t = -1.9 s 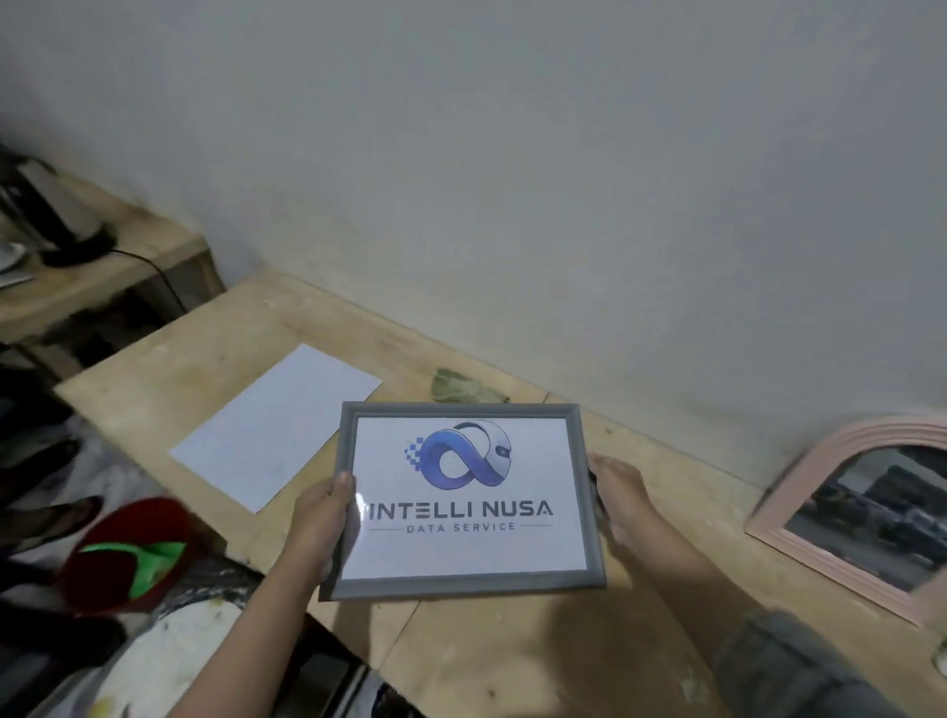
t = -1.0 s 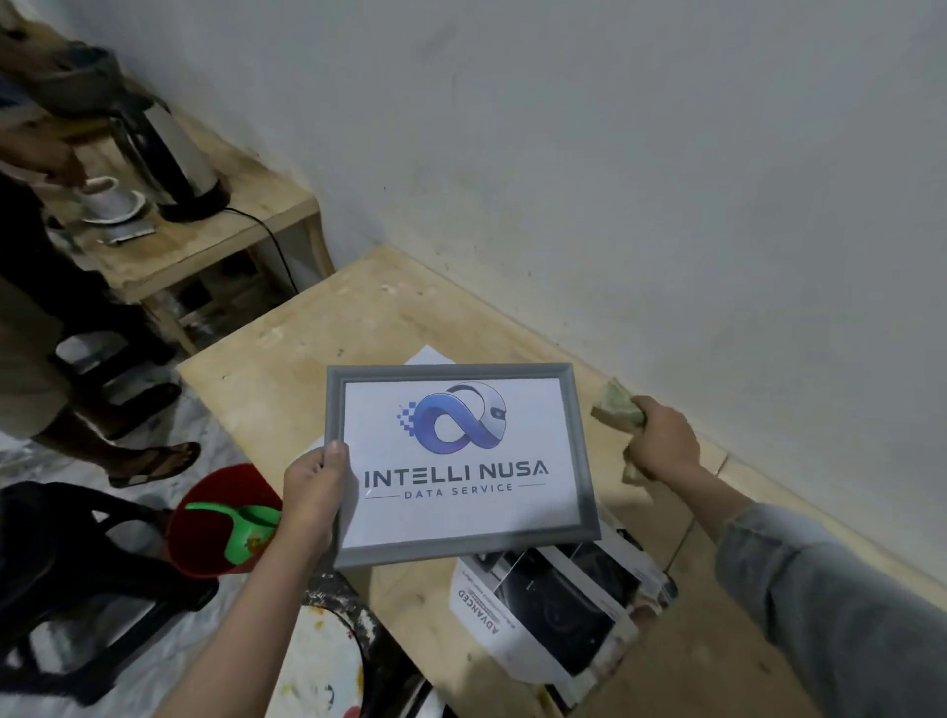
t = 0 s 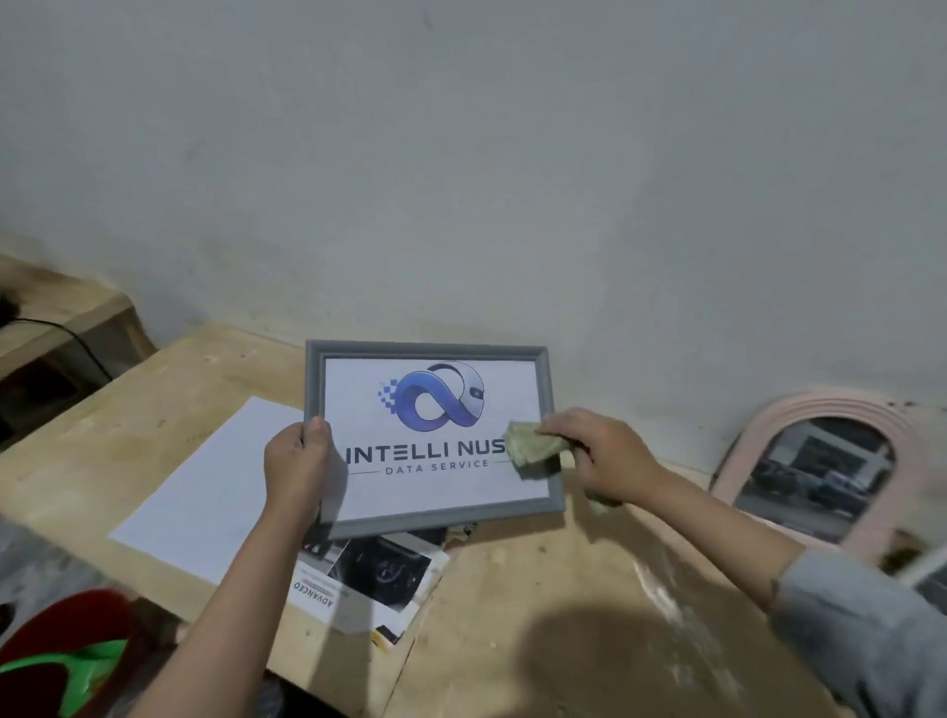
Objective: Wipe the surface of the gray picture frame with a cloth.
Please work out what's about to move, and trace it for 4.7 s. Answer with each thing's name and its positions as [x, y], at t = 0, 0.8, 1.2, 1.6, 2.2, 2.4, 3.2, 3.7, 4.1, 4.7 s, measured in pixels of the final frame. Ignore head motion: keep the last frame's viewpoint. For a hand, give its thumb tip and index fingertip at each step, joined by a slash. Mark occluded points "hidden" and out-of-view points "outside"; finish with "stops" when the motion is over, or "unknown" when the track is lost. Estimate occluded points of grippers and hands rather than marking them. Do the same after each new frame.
gray picture frame: [434, 437] [519, 467] [557, 462] [574, 473] [580, 465] [601, 473] [619, 472] [628, 466] [605, 463] [646, 464]
green cloth: [539, 449] [643, 510] [632, 481] [665, 547] [648, 596] [690, 565] [695, 655] [648, 463] [655, 607] [627, 474]
left hand: [317, 422]/[312, 451] [400, 446]/[394, 480] [430, 429]/[436, 460] [450, 437]/[450, 473] [454, 425]/[461, 449] [470, 429]/[472, 463] [490, 430]/[493, 461] [495, 423]/[502, 451] [478, 426]/[485, 448] [511, 426]/[510, 456]
right hand: [583, 449]/[541, 424] [670, 483]/[612, 460] [645, 507]/[602, 463] [686, 507]/[620, 483] [683, 590]/[607, 557] [702, 514]/[631, 487] [697, 588]/[621, 574] [645, 497]/[605, 446] [682, 579]/[605, 548] [635, 492]/[583, 456]

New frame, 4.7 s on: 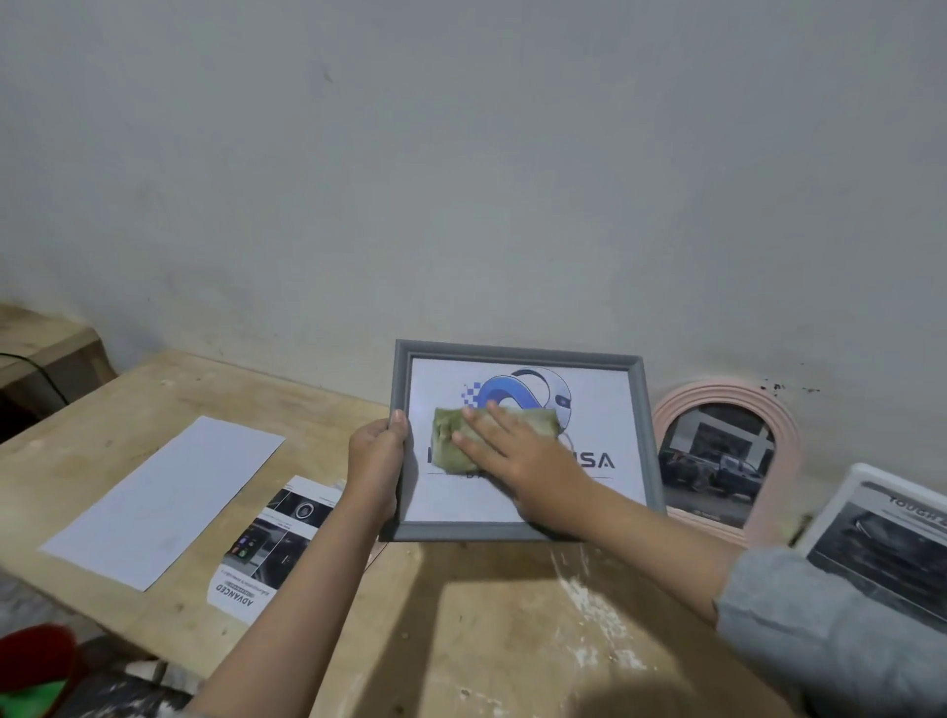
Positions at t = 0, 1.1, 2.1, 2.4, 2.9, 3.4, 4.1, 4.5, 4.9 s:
gray picture frame: [522, 443] [517, 450] [505, 440] [503, 426] [477, 431] [434, 445] [503, 486] [481, 479] [457, 464]
green cloth: [476, 438] [442, 518] [431, 516] [439, 509] [514, 502] [580, 470] [425, 377] [498, 395] [564, 392]
left hand: [401, 413]/[395, 438] [403, 418]/[407, 437] [393, 417]/[413, 431] [392, 410]/[411, 427] [355, 427]/[371, 447] [317, 435]/[335, 454] [383, 438]/[383, 465] [363, 447]/[358, 472] [334, 439]/[334, 463]
right hand: [516, 470]/[464, 436] [494, 549]/[427, 523] [478, 546]/[415, 516] [456, 544]/[407, 522] [523, 525]/[490, 513] [616, 490]/[578, 469] [460, 387]/[429, 375] [527, 404]/[502, 391] [615, 414]/[575, 388]

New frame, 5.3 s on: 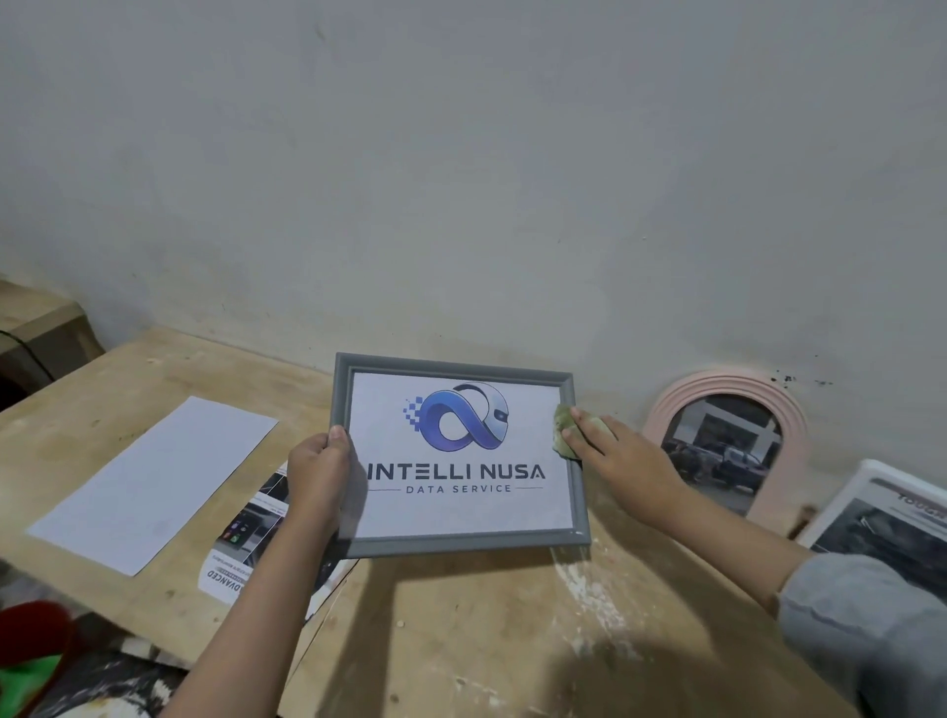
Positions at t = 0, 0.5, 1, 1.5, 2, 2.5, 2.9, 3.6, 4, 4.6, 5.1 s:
gray picture frame: [459, 454] [440, 447] [483, 459] [505, 495] [503, 471] [477, 483] [394, 452] [181, 428] [209, 415] [460, 385] [513, 402]
green cloth: [568, 431] [590, 559] [504, 394] [431, 372] [413, 465] [403, 553] [372, 579] [346, 403] [357, 422] stops
left hand: [337, 428]/[337, 455] [328, 426]/[327, 457] [374, 427]/[381, 454] [356, 394]/[399, 452] [366, 422]/[416, 448] [380, 476]/[391, 492] [271, 453]/[295, 461] [34, 428]/[59, 450] [77, 402]/[96, 419] [369, 348]/[381, 357] [439, 364]/[448, 367]
right hand: [634, 475]/[584, 436] [618, 545]/[568, 536] [543, 408]/[496, 376] [469, 428]/[409, 371] [450, 506]/[383, 484] [451, 578]/[387, 572] [434, 556]/[374, 558] [367, 423]/[350, 393] [337, 383]/[342, 381] [531, 381]/[558, 381] [565, 416]/[603, 409]

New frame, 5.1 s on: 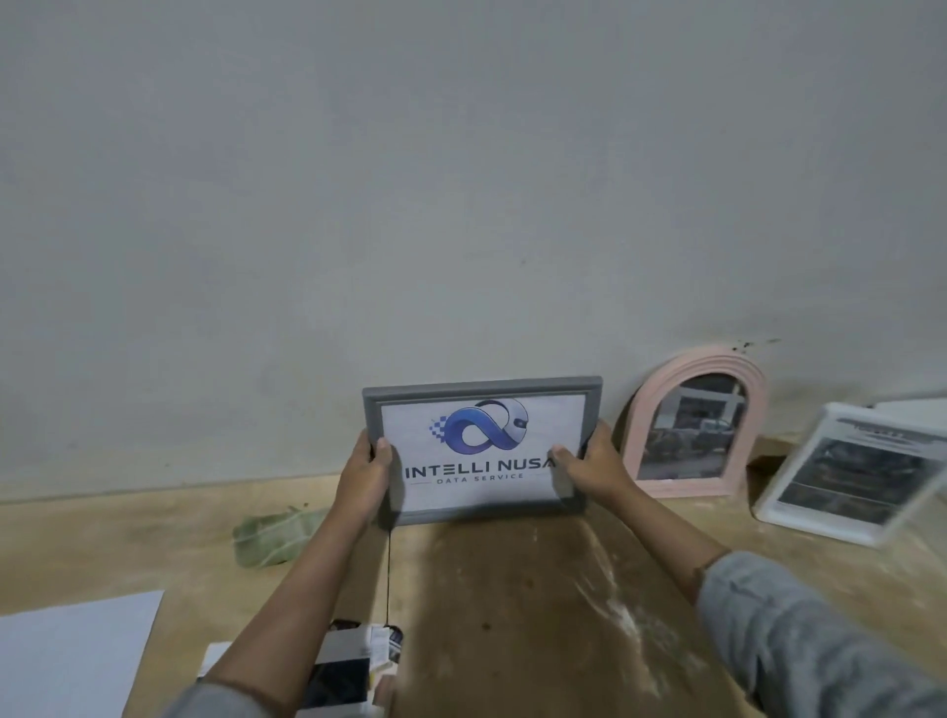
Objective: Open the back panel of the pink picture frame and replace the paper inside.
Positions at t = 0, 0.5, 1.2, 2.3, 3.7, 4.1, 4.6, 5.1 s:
pink arched picture frame: [694, 425] [694, 425] [694, 430] [664, 708] outside stops
brown arched back panel: hidden hidden hidden [638, 682] [637, 684] [809, 690] outside [862, 694]
car photo paper with white back: [692, 428] [692, 428] [692, 435] hidden outside outside outside outside
left hand: [383, 438]/[390, 434] [479, 467]/[444, 455] [672, 400]/[626, 397] [556, 687]/[585, 674] [577, 681]/[549, 656] [813, 697]/[794, 708] outside/[810, 697] [655, 713]/[604, 691]
right hand: [552, 449]/[581, 424] [658, 452]/[665, 445] [763, 422]/[762, 406] outside/[730, 693] [741, 684]/[747, 661] [900, 697]/[904, 659] outside/[921, 667] outside/[749, 655]

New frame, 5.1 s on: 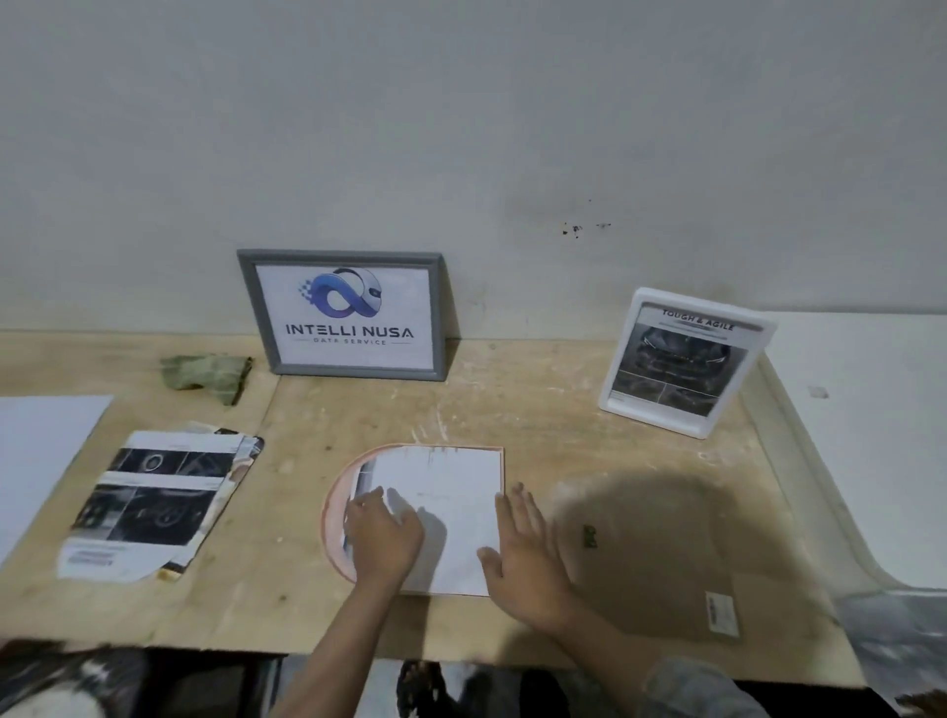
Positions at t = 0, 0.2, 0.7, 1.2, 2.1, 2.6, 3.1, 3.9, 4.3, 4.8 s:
car photo paper with white back: [429, 520] [418, 522] [408, 513] [311, 498] [11, 514] [25, 499] stops
car dashboard paper printed ADVANCED: [152, 503] [152, 503] [152, 503] [152, 503] [152, 503] [197, 526] [162, 512] [199, 465] [332, 500] [379, 512]
left hand: [402, 510]/[379, 496] [369, 523]/[352, 513] [345, 518]/[337, 510] [231, 526]/[228, 511] outside outside [87, 554]/[53, 570] [128, 506]/[136, 504] [283, 484]/[283, 473] [355, 534]/[361, 482]
right hand: [485, 539]/[501, 486] [443, 548]/[470, 509] [438, 537]/[479, 492] [355, 473]/[367, 438] outside [88, 463]/[105, 449] [183, 489]/[183, 456] [239, 418]/[248, 395] [392, 497]/[412, 471] [438, 542]/[456, 518]

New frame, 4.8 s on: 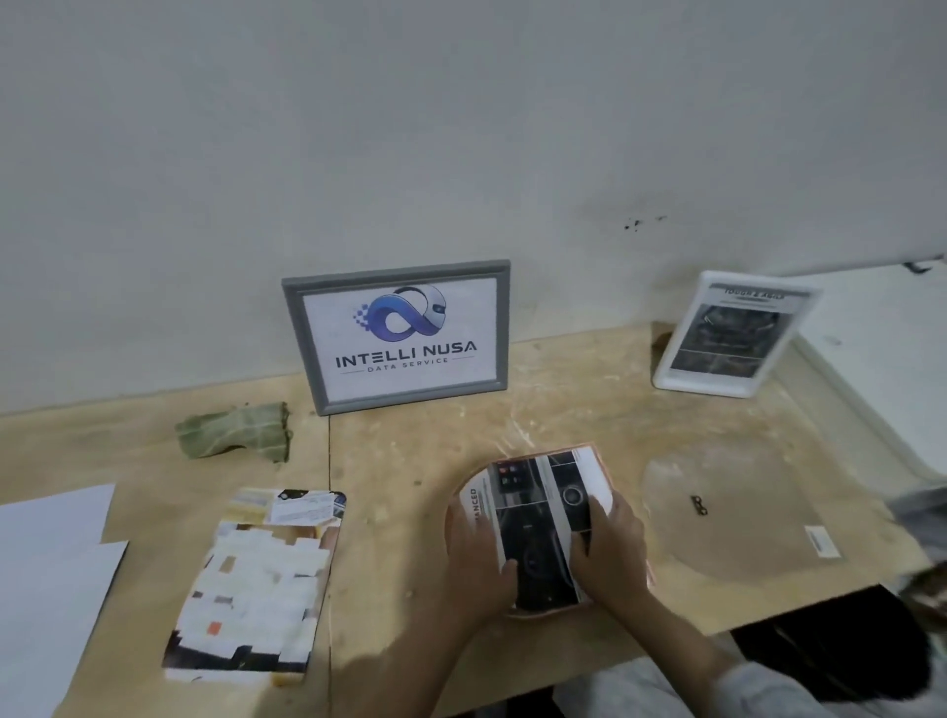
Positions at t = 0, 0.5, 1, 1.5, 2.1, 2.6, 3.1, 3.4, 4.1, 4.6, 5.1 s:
brown arched back panel: [735, 508] [735, 508] [746, 517] [768, 513] [661, 515] [572, 531] [556, 530] [550, 530] [542, 525] stops
car dashboard paper printed ADVANCED: [536, 529] [549, 530] [592, 527] [592, 527] [592, 527] [592, 527] hidden hidden hidden hidden hidden
left hand: [517, 558]/[486, 505] [519, 557]/[485, 504] [666, 525]/[648, 497] [704, 513]/[680, 510] [583, 507]/[566, 520] [496, 525]/[478, 534] [498, 545]/[478, 544] [507, 545]/[458, 521] [518, 549]/[474, 485] [568, 567]/[474, 492] [568, 567]/[475, 487]
right hand: [584, 545]/[588, 517] [585, 538]/[595, 510] [728, 504]/[725, 496] [770, 498]/[791, 491] [694, 509]/[699, 505] [620, 520]/[623, 497] [595, 563]/[602, 548] [593, 568]/[601, 545] [563, 527]/[571, 497] [561, 528]/[567, 488] [544, 509]/[561, 452]

